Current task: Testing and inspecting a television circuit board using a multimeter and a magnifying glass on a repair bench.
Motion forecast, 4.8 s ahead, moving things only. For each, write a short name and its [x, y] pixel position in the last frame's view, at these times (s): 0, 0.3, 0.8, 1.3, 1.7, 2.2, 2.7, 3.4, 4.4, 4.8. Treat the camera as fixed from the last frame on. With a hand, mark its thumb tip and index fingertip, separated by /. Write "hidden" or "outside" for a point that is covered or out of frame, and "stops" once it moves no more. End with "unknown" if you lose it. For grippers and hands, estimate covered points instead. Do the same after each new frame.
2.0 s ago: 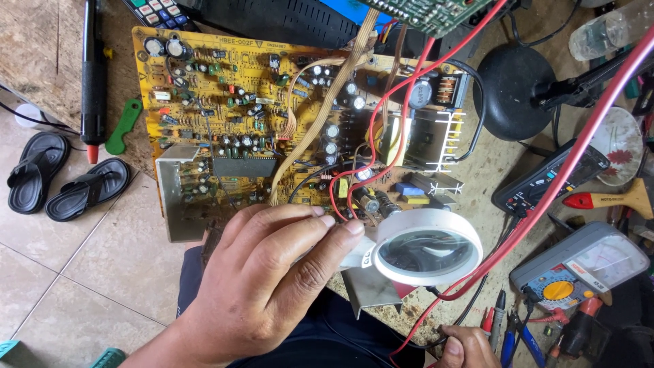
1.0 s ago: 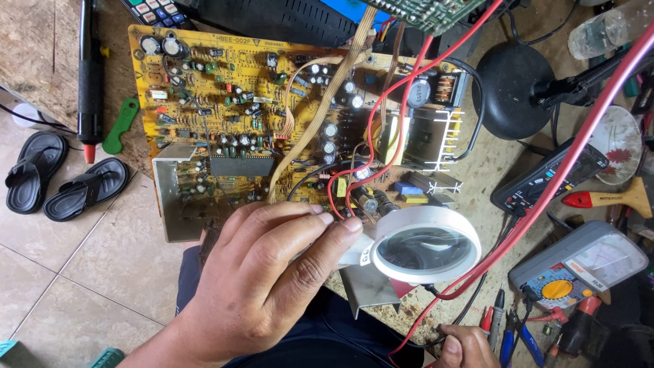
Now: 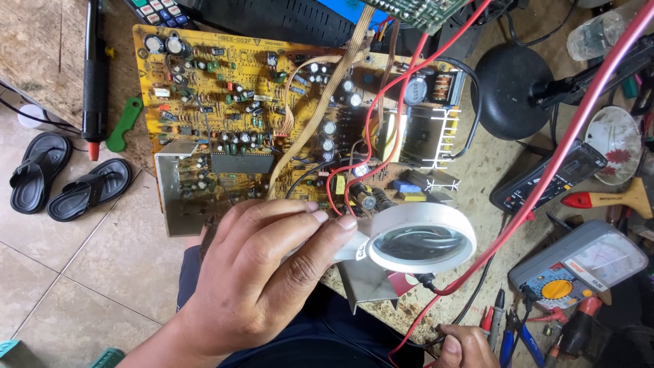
white handheld magnifying glass: [403, 242] [406, 245] [415, 253] [414, 254] [410, 256] [409, 257] [404, 260] [394, 261] [373, 247] [246, 213]
left hand: [338, 243]/[335, 218] [340, 245]/[342, 227] [339, 258]/[352, 235] [344, 257]/[353, 234] [336, 258]/[353, 233] [338, 262]/[351, 235] [335, 260]/[345, 238] [326, 263]/[337, 240] [307, 258]/[306, 229] [192, 254]/[160, 213]
right hand: [455, 330]/[438, 326] [454, 329]/[439, 326] [454, 329]/[439, 326] [455, 327]/[438, 325] [454, 327]/[439, 324] [451, 331]/[439, 325] [451, 331]/[438, 325] [449, 331]/[438, 325] [495, 303]/[498, 283] [446, 221]/[413, 183]

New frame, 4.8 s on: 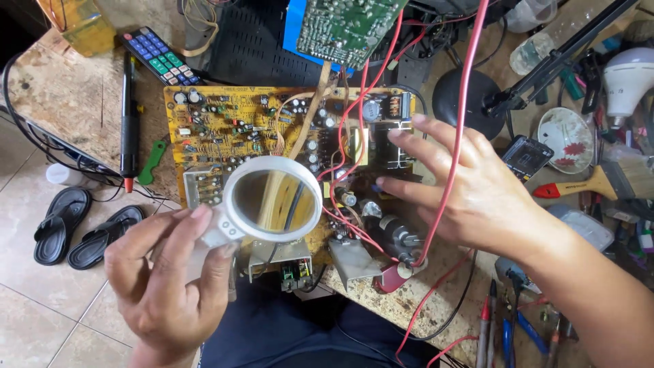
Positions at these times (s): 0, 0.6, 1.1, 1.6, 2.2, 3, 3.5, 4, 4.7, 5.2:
white handheld magnifying glass: [257, 208] [277, 212] [266, 211] [269, 210] [268, 211] [364, 219] [376, 212] [374, 212] [373, 221] [372, 231]
left hand: [221, 239]/[198, 210] [233, 248]/[218, 212] [222, 246]/[205, 213] [229, 245]/[210, 214] [224, 243]/[208, 211] [317, 232]/[324, 205] [331, 227]/[337, 202] [330, 222]/[334, 202] [321, 239]/[324, 214] [316, 252]/[322, 229]
right hand: [420, 211]/[386, 182] [406, 200]/[369, 175] [405, 197]/[369, 177] [405, 198]/[370, 178] [403, 199]/[371, 178] [395, 196]/[368, 176] [484, 260]/[480, 235] [450, 329]/[449, 307] [444, 328]/[440, 308] [444, 322]/[437, 306]

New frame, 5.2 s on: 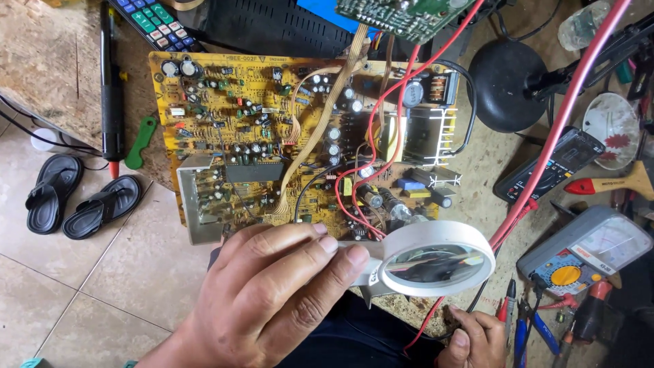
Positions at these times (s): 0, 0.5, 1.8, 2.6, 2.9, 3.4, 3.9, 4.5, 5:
white handheld magnifying glass: [419, 261] [411, 252] [415, 255] [410, 246] outside [69, 80] [70, 95] stops
large television circuit board: [309, 157] [309, 157] [309, 157] [309, 157] [309, 157] [309, 157] [297, 162] [338, 196] [362, 286]
left hand: [342, 277]/[354, 253] [340, 263]/[350, 243] [347, 265]/[353, 246] [340, 252]/[345, 238] outside [78, 119]/[33, 96] [140, 179]/[133, 173] [181, 189]/[178, 196] [125, 286]/[137, 275]
right hand: [463, 327]/[454, 306] [460, 326]/[453, 306] [459, 324]/[452, 304] [458, 325]/[452, 304] [453, 314]/[450, 298] [482, 322]/[480, 301] [548, 241]/[550, 232] [463, 202]/[462, 193] [531, 278]/[516, 257]

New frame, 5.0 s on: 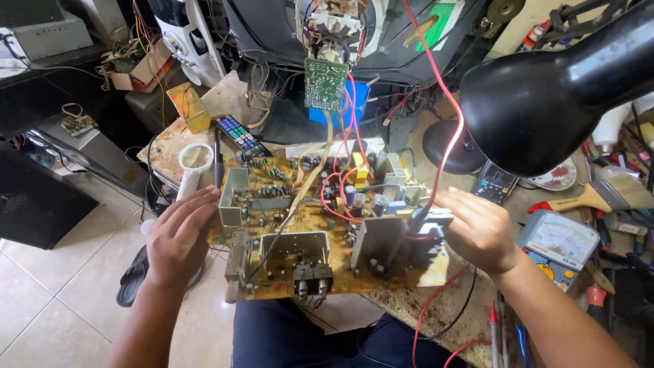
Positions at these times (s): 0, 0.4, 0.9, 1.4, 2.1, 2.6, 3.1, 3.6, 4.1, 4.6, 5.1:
large television circuit board: [327, 220] [337, 204] [337, 188] [328, 180] stops
red multimeter probe: [495, 342] [495, 342] [495, 342] [495, 342] [488, 331] outside [413, 353] [266, 241] [325, 211] [330, 214] [330, 217]
black multimeter probe: [503, 335] [503, 335] [503, 335] [503, 335] [510, 330] outside [459, 351] [424, 285] [433, 190] [410, 213] [401, 213]
left hand: [217, 212]/[223, 207] [237, 233]/[237, 232] [253, 213]/[249, 210] [236, 214]/[238, 212] outside/[406, 358] outside [425, 364]/[432, 359] [301, 237]/[304, 224] [347, 197]/[344, 190] [354, 195]/[350, 190] [353, 195]/[349, 191]
right hand: [438, 222]/[429, 214] [435, 203]/[438, 205] [420, 174]/[419, 177] [465, 194]/[461, 184] [488, 334]/[504, 311] outside/[556, 339] outside/[462, 302] [416, 292]/[420, 248] [429, 185]/[427, 167] [391, 206]/[395, 206] [385, 204]/[389, 197]

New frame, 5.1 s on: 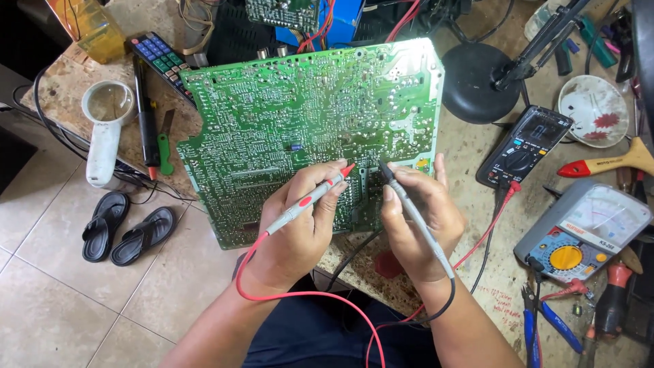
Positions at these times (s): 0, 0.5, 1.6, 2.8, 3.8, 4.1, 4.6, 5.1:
black multimeter probe: [416, 217] [411, 225] [416, 226] [415, 224] [416, 223] [417, 223] [432, 227] [440, 232]
right hand: [388, 189]/[396, 179] [379, 195]/[384, 190] [381, 195]/[386, 190] [381, 192]/[386, 187] [381, 192]/[385, 186] [381, 193]/[384, 187] [387, 198]/[390, 187] [393, 198]/[396, 190]

